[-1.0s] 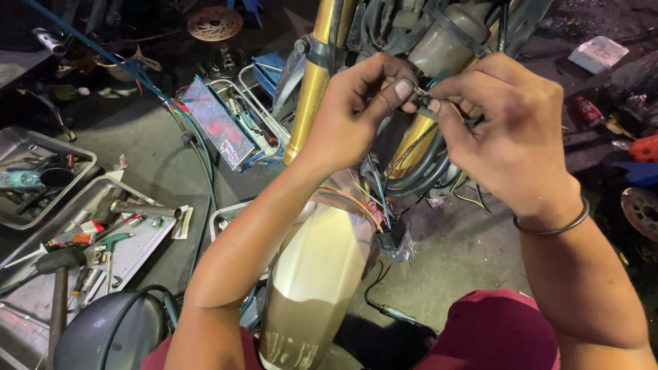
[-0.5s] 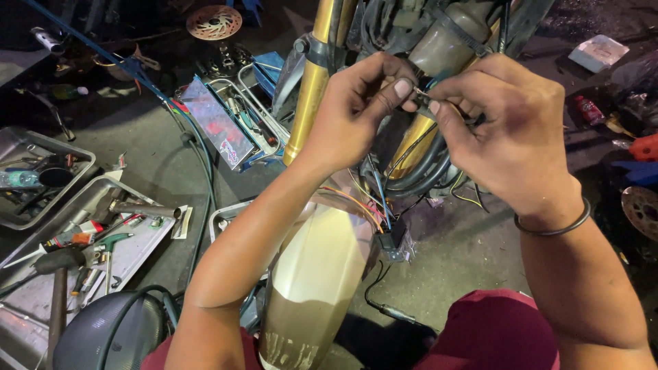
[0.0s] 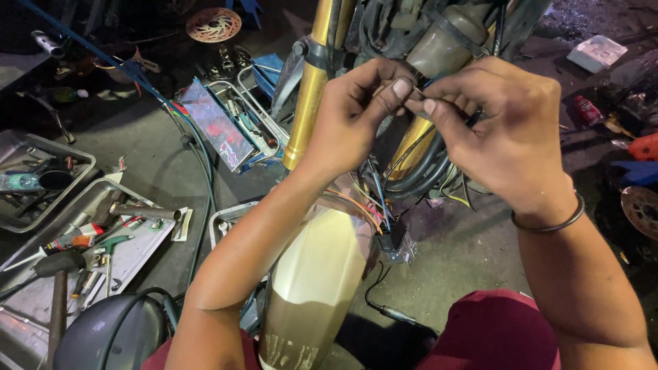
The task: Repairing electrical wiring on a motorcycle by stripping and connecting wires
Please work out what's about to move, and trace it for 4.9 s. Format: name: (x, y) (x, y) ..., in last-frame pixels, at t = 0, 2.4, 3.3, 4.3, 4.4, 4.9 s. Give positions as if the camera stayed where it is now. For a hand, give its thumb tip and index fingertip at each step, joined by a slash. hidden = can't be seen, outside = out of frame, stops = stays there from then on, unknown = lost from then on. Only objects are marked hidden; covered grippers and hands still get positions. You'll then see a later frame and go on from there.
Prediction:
thin motorcycle wires with stripped ends: (419, 95) hidden (429, 89) (446, 100) (452, 106) (439, 113)
left hand: (407, 84)/(410, 92) (360, 93)/(370, 84) (423, 93)/(424, 86) (423, 77)/(416, 51) (451, 99)/(430, 76) (429, 103)/(405, 118)
right hand: (429, 99)/(430, 97) (416, 117)/(423, 114) (448, 84)/(447, 90) (461, 100)/(461, 102) (463, 106)/(463, 104) (452, 111)/(454, 111)

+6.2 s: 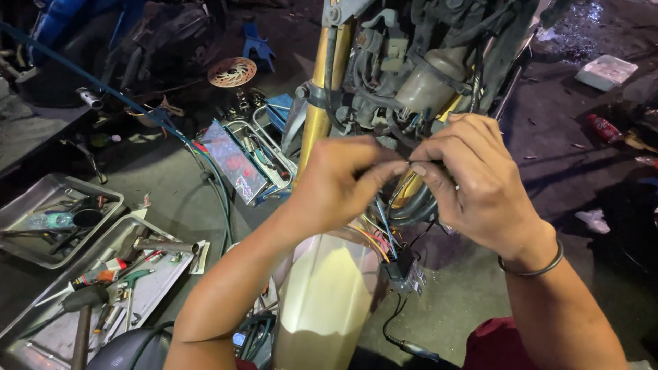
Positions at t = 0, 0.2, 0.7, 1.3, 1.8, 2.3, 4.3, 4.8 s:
left hand: (404, 170)/(399, 172) (388, 182)/(399, 164) (404, 168)/(403, 173) (376, 167)/(385, 166) (399, 173)/(395, 148) (395, 177)/(393, 184) unknown
right hand: (414, 161)/(421, 160) (417, 162)/(422, 162) (415, 161)/(420, 162) (414, 161)/(421, 159) (412, 165)/(417, 160) (414, 170)/(411, 170) (418, 161)/(413, 174) unknown

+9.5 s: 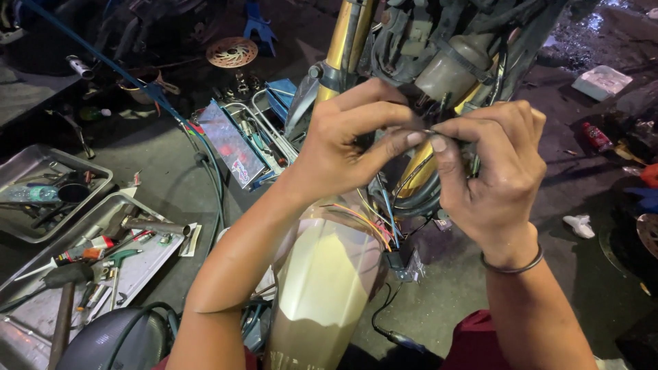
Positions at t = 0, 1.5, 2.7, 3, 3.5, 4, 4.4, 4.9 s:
thin motorcycle wires with stripped ends: (429, 133) (407, 153) (408, 164) (411, 166) (412, 165) (416, 165) (430, 144) (438, 142)
left hand: (420, 133)/(417, 125) (398, 148)/(386, 151) (387, 165)/(378, 165) (402, 159)/(393, 165) (408, 163)/(399, 162) (413, 132)/(399, 138) (422, 152)/(414, 144) (431, 152)/(424, 144)
right hand: (439, 134)/(444, 132) (416, 144)/(422, 141) (417, 152)/(417, 153) (420, 157)/(417, 158) (420, 157)/(420, 156) (423, 158)/(430, 158) (431, 145)/(437, 143) (448, 136)/(447, 152)

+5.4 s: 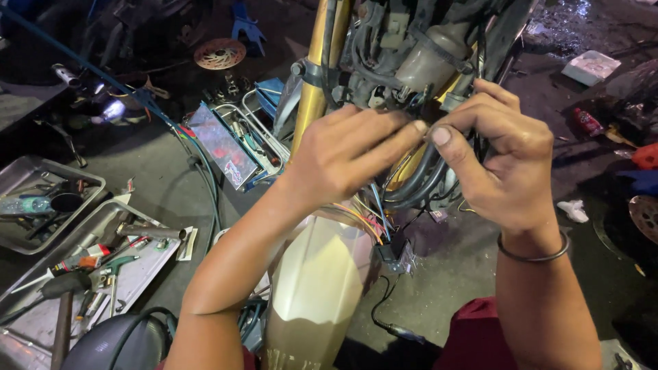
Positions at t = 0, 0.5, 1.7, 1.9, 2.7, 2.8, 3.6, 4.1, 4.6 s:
thin motorcycle wires with stripped ends: (428, 129) (423, 144) (428, 142) (425, 144) (431, 108) (428, 106) (408, 107) (415, 117) (414, 122)
left hand: (404, 137)/(421, 125) (417, 143)/(399, 167) (419, 150)/(418, 128) (418, 145)/(412, 138) (413, 104)/(423, 85) (413, 106)/(412, 85) (405, 112)/(401, 91) (404, 117)/(418, 97) (407, 121)/(402, 116)
right hand: (436, 129)/(441, 143) (429, 145)/(435, 152) (435, 143)/(441, 147) (433, 144)/(439, 148) (439, 105)/(445, 104) (431, 105)/(437, 106) (413, 106)/(415, 111) (425, 110)/(429, 119) (417, 119)/(429, 121)

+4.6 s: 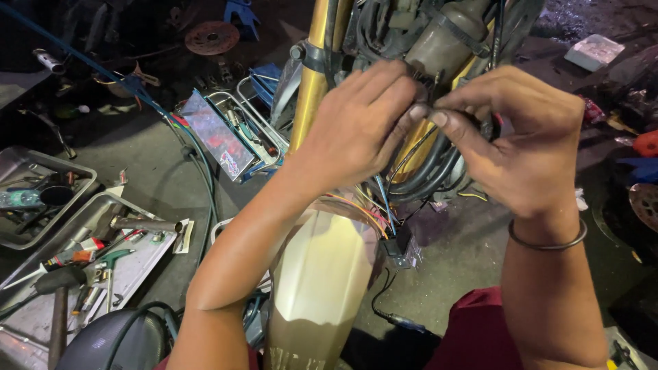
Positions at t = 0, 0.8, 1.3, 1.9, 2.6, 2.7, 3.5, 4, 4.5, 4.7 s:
thin motorcycle wires with stripped ends: (429, 110) (433, 95) (424, 90) (425, 93) (428, 94) (428, 95) (426, 92) (422, 92) (427, 99) (427, 98)
left hand: (423, 109)/(415, 103) (418, 84)/(424, 70) (414, 87)/(423, 73) (415, 89)/(425, 75) (417, 92)/(426, 80) (418, 93)/(426, 81) (420, 95)/(422, 71) (421, 92)/(417, 66) (424, 100)/(416, 70) (424, 99)/(413, 77)
right hand: (431, 106)/(444, 109) (450, 91)/(456, 102) (439, 91)/(443, 100) (437, 92)/(442, 100) (433, 94)/(441, 100) (434, 96)/(441, 103) (425, 92)/(438, 98) (416, 93)/(431, 100) (426, 92)/(436, 95) (427, 93)/(436, 93)

